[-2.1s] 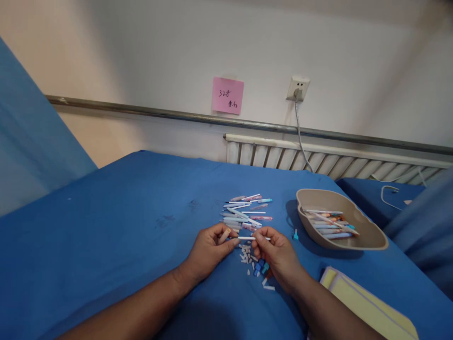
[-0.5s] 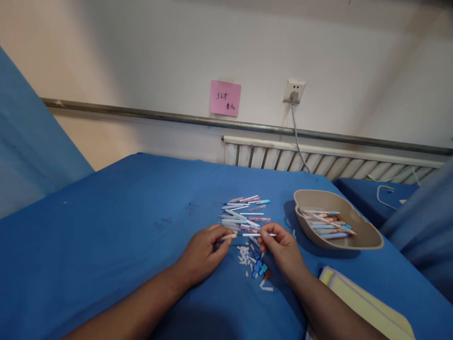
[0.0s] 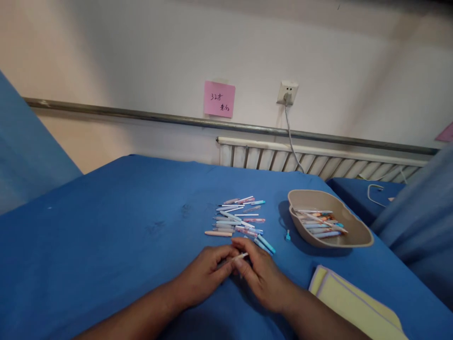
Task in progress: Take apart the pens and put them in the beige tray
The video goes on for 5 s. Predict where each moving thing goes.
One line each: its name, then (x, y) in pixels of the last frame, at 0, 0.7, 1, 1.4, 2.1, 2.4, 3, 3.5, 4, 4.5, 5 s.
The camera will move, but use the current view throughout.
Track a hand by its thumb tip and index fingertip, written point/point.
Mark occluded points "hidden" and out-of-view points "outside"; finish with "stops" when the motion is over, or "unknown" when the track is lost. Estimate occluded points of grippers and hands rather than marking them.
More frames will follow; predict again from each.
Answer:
peach lower pen barrel: (226, 262) (232, 253) (221, 247) (221, 249) (221, 250) (220, 250) (228, 241) (229, 248) (225, 254) (227, 259) (224, 248)
white pen refill: (239, 257) (240, 243) (229, 228) (227, 228) (227, 227) (227, 227) (234, 232) (239, 241) hidden hidden hidden
light blue upper pen barrel: (260, 246) (260, 246) (260, 246) (260, 246) (260, 246) (247, 250) (250, 234) (251, 238) (247, 249) (245, 257) (251, 251)
left hand: (242, 261)/(244, 272) (239, 251)/(245, 254) (231, 234)/(235, 232) (228, 234)/(232, 232) (228, 234)/(232, 232) (229, 234)/(233, 233) (233, 240)/(235, 238) (237, 249)/(242, 247) (238, 254)/(243, 255) (241, 262)/(243, 254) (236, 248)/(232, 241)
right hand: (239, 262)/(232, 241) (248, 251)/(254, 219) (268, 226)/(269, 229) (261, 240)/(262, 240) (264, 240)/(263, 241) (258, 251)/(254, 250) (262, 230)/(256, 231) (262, 232)/(256, 234) (254, 246)/(247, 245) (248, 257)/(243, 256) (250, 250)/(246, 250)

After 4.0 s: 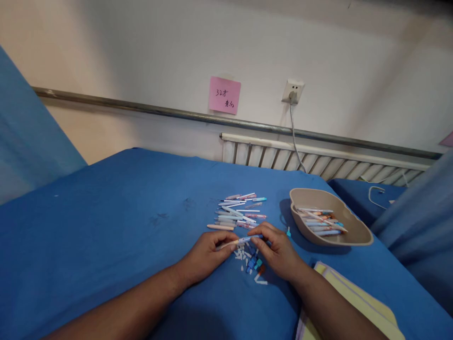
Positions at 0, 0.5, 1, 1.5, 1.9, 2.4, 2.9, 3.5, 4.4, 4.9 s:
peach lower pen barrel: (226, 246) (228, 250) (225, 240) (236, 239) (238, 240) (226, 239) (233, 248) (219, 250) (229, 246) (226, 248)
light blue upper pen barrel: (251, 238) (250, 245) (254, 239) (255, 238) (257, 239) (259, 236) (256, 241) (241, 227) (248, 240) (247, 242)
orange pen top: (262, 269) hidden hidden hidden hidden hidden hidden (263, 266) (264, 231) (263, 234)
left hand: (239, 246)/(244, 248) (242, 254)/(244, 247) (238, 240)/(233, 233) (234, 232)/(233, 239) (236, 235)/(231, 241) (238, 240)/(235, 239) (242, 249)/(241, 248) (236, 234)/(234, 237) (241, 248)/(240, 250) (238, 249)/(240, 251)
right hand: (255, 240)/(248, 238) (249, 250)/(244, 249) (251, 243)/(247, 243) (252, 241)/(248, 242) (251, 241)/(249, 242) (251, 241)/(251, 232) (247, 244)/(247, 245) (268, 272)/(261, 271) (264, 236)/(262, 232) (265, 239)/(261, 234)

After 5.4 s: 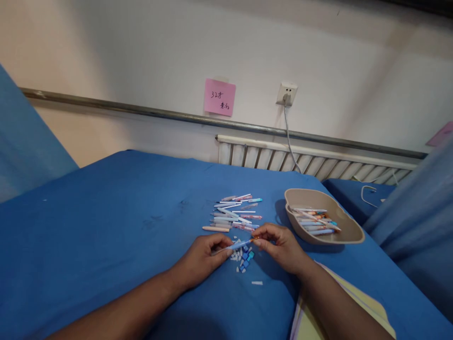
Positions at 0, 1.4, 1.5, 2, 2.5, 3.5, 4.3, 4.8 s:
peach lower pen barrel: (221, 251) (228, 251) (228, 249) (228, 252) (231, 252) (321, 198) hidden hidden
light blue upper pen barrel: (241, 245) (241, 243) (240, 240) (240, 243) (242, 244) (336, 196) hidden hidden
orange pen top: (256, 239) (252, 235) (252, 232) (253, 235) (255, 236) (351, 194) hidden hidden
left hand: (234, 252)/(235, 254) (237, 249)/(237, 252) (236, 248)/(236, 251) (237, 250)/(236, 253) (240, 252)/(239, 253) (336, 204)/(326, 202) (318, 215)/(316, 214) (318, 213)/(317, 210)
right hand: (254, 243)/(252, 238) (265, 228)/(248, 235) (263, 226)/(250, 232) (254, 231)/(256, 237) (266, 221)/(249, 229) (253, 222)/(245, 221) unknown

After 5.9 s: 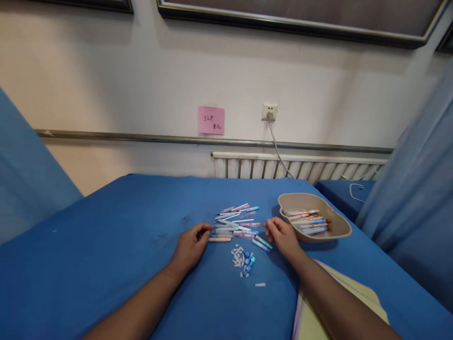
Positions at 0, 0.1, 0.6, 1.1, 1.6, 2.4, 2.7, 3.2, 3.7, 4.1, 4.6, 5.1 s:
peach lower pen barrel: (219, 240) (219, 240) (219, 240) (221, 243) (208, 223) (208, 227) (219, 236) (218, 231) (214, 239) (214, 239) (217, 233) (217, 236)
white pen refill: hidden hidden hidden hidden hidden (245, 218) (244, 231) (254, 219) (250, 227) (254, 234) (250, 231) (250, 232)
left hand: (210, 232)/(213, 229) (211, 234)/(215, 232) (220, 243)/(223, 241) (222, 242)/(221, 243) (210, 223)/(211, 224) (211, 227)/(214, 227) (223, 236)/(225, 236) (224, 232)/(227, 231) (219, 230)/(222, 229) (221, 231)/(220, 232) (224, 233)/(226, 232) (224, 234)/(226, 237)
right hand: (268, 221)/(265, 229) (267, 223)/(264, 231) (262, 228)/(263, 236) (258, 229)/(259, 237) (257, 227)/(254, 227) (250, 229)/(251, 225) (247, 245)/(248, 246) (259, 222)/(260, 229) (257, 224)/(259, 232) (257, 226)/(258, 230) stops

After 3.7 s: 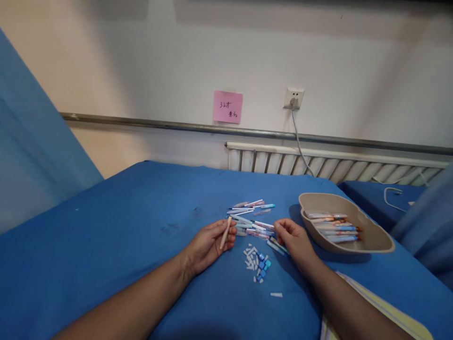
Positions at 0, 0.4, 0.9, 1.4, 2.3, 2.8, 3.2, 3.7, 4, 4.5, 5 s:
peach lower pen barrel: (225, 234) (226, 235) (229, 229) (229, 232) (233, 239) (239, 250) (240, 251) (234, 241) (230, 236) stops
white pen refill: (264, 225) (269, 233) (263, 229) (264, 230) (264, 229) (254, 244) (254, 249) (257, 238) (261, 251) stops
left hand: (231, 225)/(234, 224) (233, 226)/(232, 227) (236, 229)/(238, 228) (236, 230)/(238, 232) (242, 240)/(246, 239) (248, 251)/(254, 251) (247, 255)/(250, 253) (241, 241)/(242, 244) (237, 235)/(237, 236) stops
right hand: (274, 223)/(275, 232) (274, 225)/(274, 229) (273, 225)/(268, 227) (275, 223)/(271, 227) (280, 221)/(273, 225) (262, 240)/(254, 244) (258, 246)/(260, 263) (269, 234)/(269, 247) (272, 234)/(272, 242) (270, 232)/(268, 234) (273, 238)/(269, 237)

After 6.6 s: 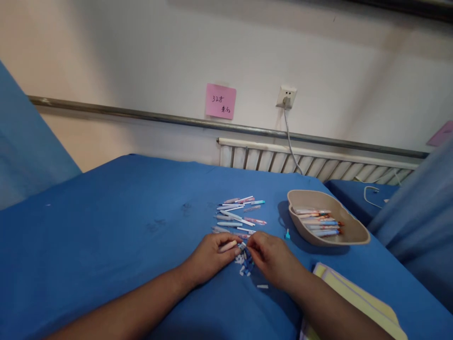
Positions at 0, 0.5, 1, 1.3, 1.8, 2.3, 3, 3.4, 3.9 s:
peach lower pen barrel: (228, 246) (225, 240) (219, 232) (219, 231) (215, 227) (216, 228) (220, 233) stops
white pen refill: (244, 245) (243, 243) (245, 244) (248, 240) (247, 232) (248, 232) (246, 237) stops
left hand: (241, 250)/(243, 248) (237, 242)/(235, 249) (232, 235)/(231, 235) (232, 233)/(232, 234) (229, 228)/(228, 229) (230, 231)/(229, 230) (233, 235)/(233, 238) (233, 236)/(232, 242) (235, 239)/(235, 231)
right hand: (253, 249)/(250, 250) (250, 251)/(247, 247) (258, 251)/(253, 252) (261, 249)/(254, 249) (260, 237)/(257, 241) (262, 235)/(258, 240) (258, 238)/(255, 242) (253, 243)/(247, 245) (255, 240)/(251, 245)

